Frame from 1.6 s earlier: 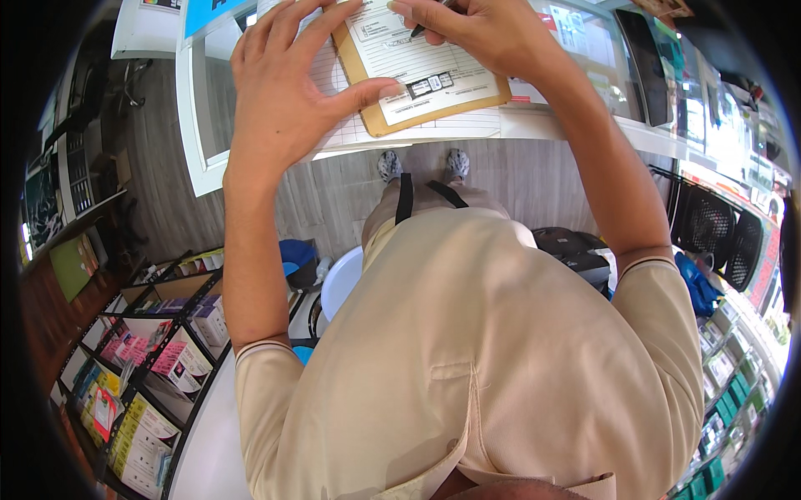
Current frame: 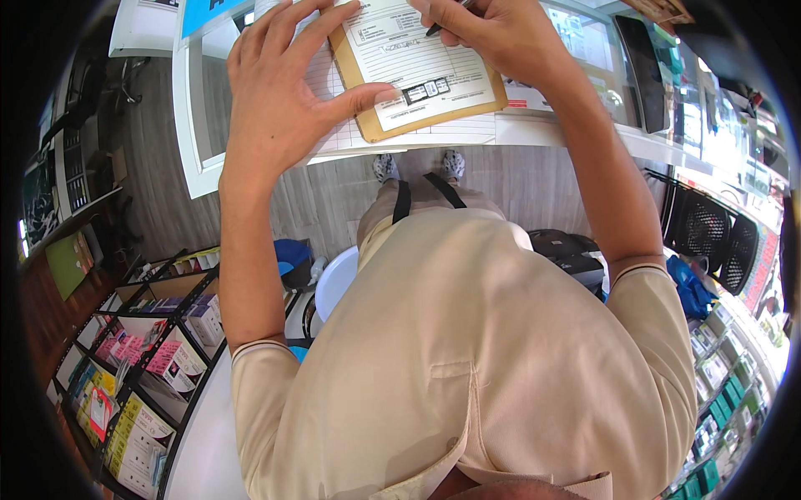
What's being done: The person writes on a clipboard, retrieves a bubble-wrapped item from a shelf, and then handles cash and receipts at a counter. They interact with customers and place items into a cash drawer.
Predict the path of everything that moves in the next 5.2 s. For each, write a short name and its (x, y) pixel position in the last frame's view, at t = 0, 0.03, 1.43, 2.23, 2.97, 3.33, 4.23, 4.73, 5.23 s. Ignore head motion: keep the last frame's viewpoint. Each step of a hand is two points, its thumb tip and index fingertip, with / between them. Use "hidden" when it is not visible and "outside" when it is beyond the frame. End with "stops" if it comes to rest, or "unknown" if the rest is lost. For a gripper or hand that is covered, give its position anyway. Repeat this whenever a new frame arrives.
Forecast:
clear ballpoint pen: (448, 16) (449, 16) (451, 12) outside outside outside (601, 7) outside (601, 67)
right hand: (417, 0)/(433, 22) (417, 2)/(434, 22) outside/(437, 15) outside/(445, 7) (441, 15)/(455, 32) (447, 11)/(457, 30) outside outside (568, 3)/outside

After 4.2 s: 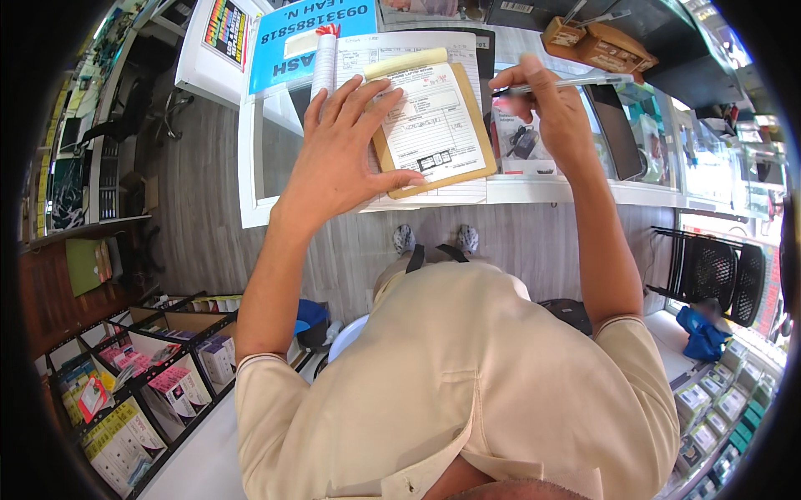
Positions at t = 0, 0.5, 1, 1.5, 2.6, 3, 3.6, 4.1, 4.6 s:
clear ballpoint pen: (563, 84) (466, 63) (567, 136) (500, 138) (487, 228) (524, 246) (619, 233) (670, 227) (688, 196)
receipt pad with brown cardboard: (429, 125) (429, 125) (429, 125) (423, 118) (435, 142) (449, 139) stops
white receipt form: (431, 125) (431, 125) (431, 125) (423, 118) (440, 144) (518, 147) (554, 65) (690, 142) (704, 145)
left hand: (416, 183)/(399, 95) (420, 179)/(384, 86) (423, 177)/(394, 89) (420, 58)/(423, 34) (437, 71)/(422, 68) (434, 72)/(424, 62) (522, 98)/(527, 73) (639, 106)/(649, 109) (678, 129)/(661, 107)
right hand: (524, 62)/(494, 86) (419, 59)/(422, 76) (536, 87)/(524, 79) (458, 105)/(501, 84) (478, 174)/(520, 140) (531, 191)/(566, 161) (580, 153)/(594, 98) (639, 168)/(663, 134) (675, 145)/(677, 134)

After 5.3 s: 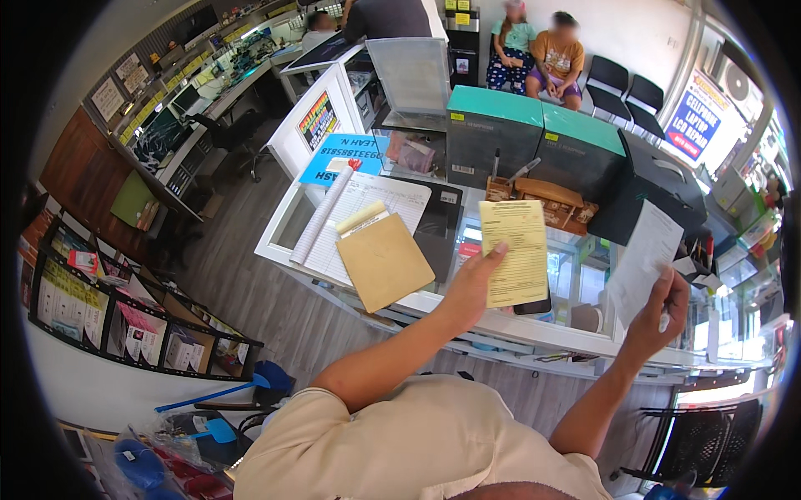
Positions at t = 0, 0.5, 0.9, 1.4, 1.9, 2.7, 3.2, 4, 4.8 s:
clear ballpoint pen: (665, 317) (594, 264) (592, 272) (592, 272) hidden hidden hidden hidden hidden
white receipt form: (646, 265) (590, 282) (593, 279) (593, 279) (593, 279) hidden hidden hidden hidden
yellow receipt copy: (514, 252) (398, 272) (414, 266) (461, 268) (345, 264) (210, 243) (205, 186) (239, 104) (245, 75)
black smartphone: (532, 305) (532, 305) (502, 283) (468, 304) (129, 328) (150, 214) (181, 155) (227, 81) (237, 62)
left hand: (501, 245)/(520, 250) (380, 272)/(397, 260) (395, 267)/(415, 256) (442, 265)/(465, 258) (322, 264)/(345, 257) (203, 241)/(213, 236) (198, 187)/(207, 187) (233, 103)/(238, 103) (239, 77)/(242, 78)
right hand: (658, 268)/(653, 269) (580, 261)/(596, 253) (505, 283)/(547, 241) (524, 264)/(546, 239) (345, 278)/(348, 257) (205, 215)/(214, 211) (197, 172)/(207, 175) (269, 95)/(271, 100) (254, 40)/(254, 41)

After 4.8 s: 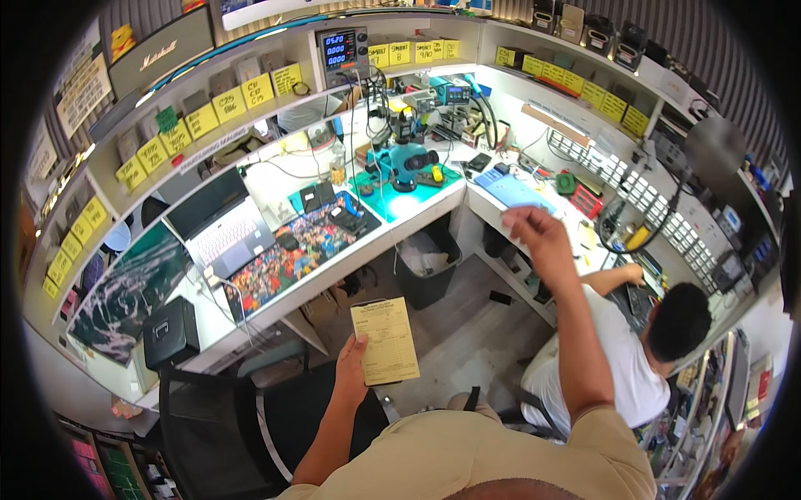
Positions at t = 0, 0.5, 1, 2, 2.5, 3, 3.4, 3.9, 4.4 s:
yellow receipt copy: (386, 341) (360, 266) (346, 241) (345, 213) (354, 178) (349, 189) (344, 195) (356, 185) (367, 179)
black smartphone: (374, 304) (339, 245) hidden hidden (339, 155) (339, 164) (332, 168) (345, 160) (356, 155)
bubble-wrapped phone screen with red tab: hidden hidden hidden (412, 33) (451, 53) (427, 50) (421, 50) (436, 52) (446, 54)
left hand: (361, 340)/(372, 333) (341, 268)/(345, 265) (333, 244)/(333, 243) (332, 211)/(327, 213) (336, 170)/(341, 169) (331, 182)/(339, 179) (325, 187)/(334, 184) (337, 177)/(345, 176) (351, 171)/(357, 170)
right hand: (508, 220)/(503, 221) (442, 41)/(442, 49) (383, 40)/(381, 32) (423, 35)/(421, 29) (438, 36)/(435, 39) (402, 37)/(413, 40) (402, 37)/(417, 44) (420, 40)/(433, 47) (434, 42)/(436, 49)

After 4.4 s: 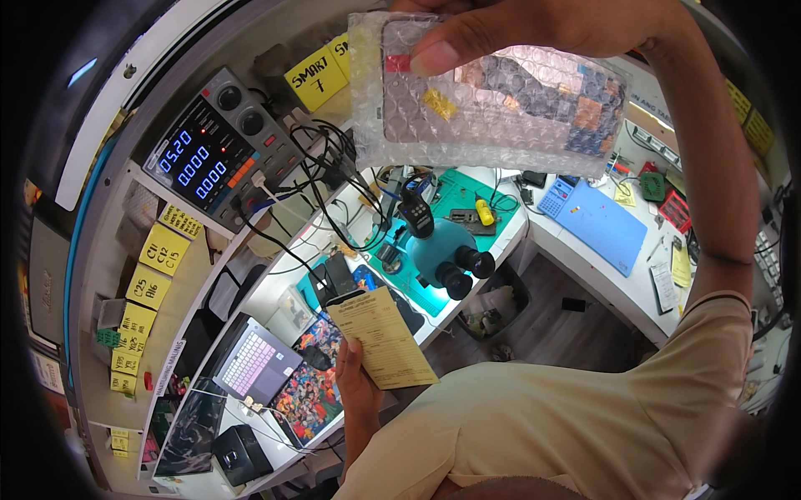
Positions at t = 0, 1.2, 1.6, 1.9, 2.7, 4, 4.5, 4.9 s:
yellow receipt copy: (380, 340) (388, 341) (395, 337) (400, 334) (394, 350) (394, 339) (501, 362) (568, 336)
black smartphone: (350, 297) (354, 300) (362, 296) (363, 298) (352, 330) (355, 291) (505, 316) (579, 289)
bubble-wrapped phone screen with red tab: (488, 97) (496, 83) (484, 18) outside hidden hidden hidden hidden
bubble-wrapped phone screen: hidden hidden hidden hidden hidden (498, 254) (533, 315) (594, 287)
left hand: (351, 343)/(362, 321) (358, 345)/(366, 325) (362, 339)/(369, 319) (369, 341)/(375, 321) (370, 363)/(371, 347) (353, 349)/(369, 325) (481, 351)/(494, 337) (551, 319)/(556, 314)
right hand: (418, 60)/(434, 71) (418, 55)/(459, 69) outside outside (351, 25)/(359, 12) (502, 212)/(492, 200) (563, 329)/(538, 327) (639, 323)/(619, 320)

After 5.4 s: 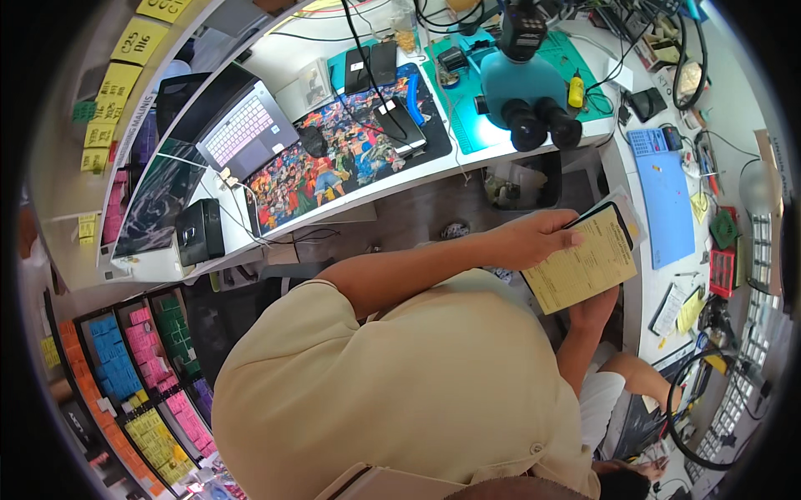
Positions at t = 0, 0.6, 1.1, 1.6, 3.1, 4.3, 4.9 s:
yellow receipt copy: (579, 261) (596, 247) (608, 364) (642, 344) hidden hidden hidden
black smartphone: (609, 212) (637, 230) (646, 363) (668, 349) hidden hidden hidden
bubble-wrapped phone screen: (622, 212) (618, 299) (648, 373) hidden (655, 313) hidden hidden
left hand: (576, 238)/(578, 237) (602, 244)/(603, 250) (634, 352)/(629, 356) (657, 333)/(655, 334) (663, 302)/(656, 302) (647, 325)/(654, 319) outside/(431, 497)
right hand: (610, 259)/(596, 235) (629, 311)/(632, 302) (619, 379)/(628, 370) (569, 410)/(572, 396) (659, 327)/(659, 335) (481, 429)/(481, 422) outside

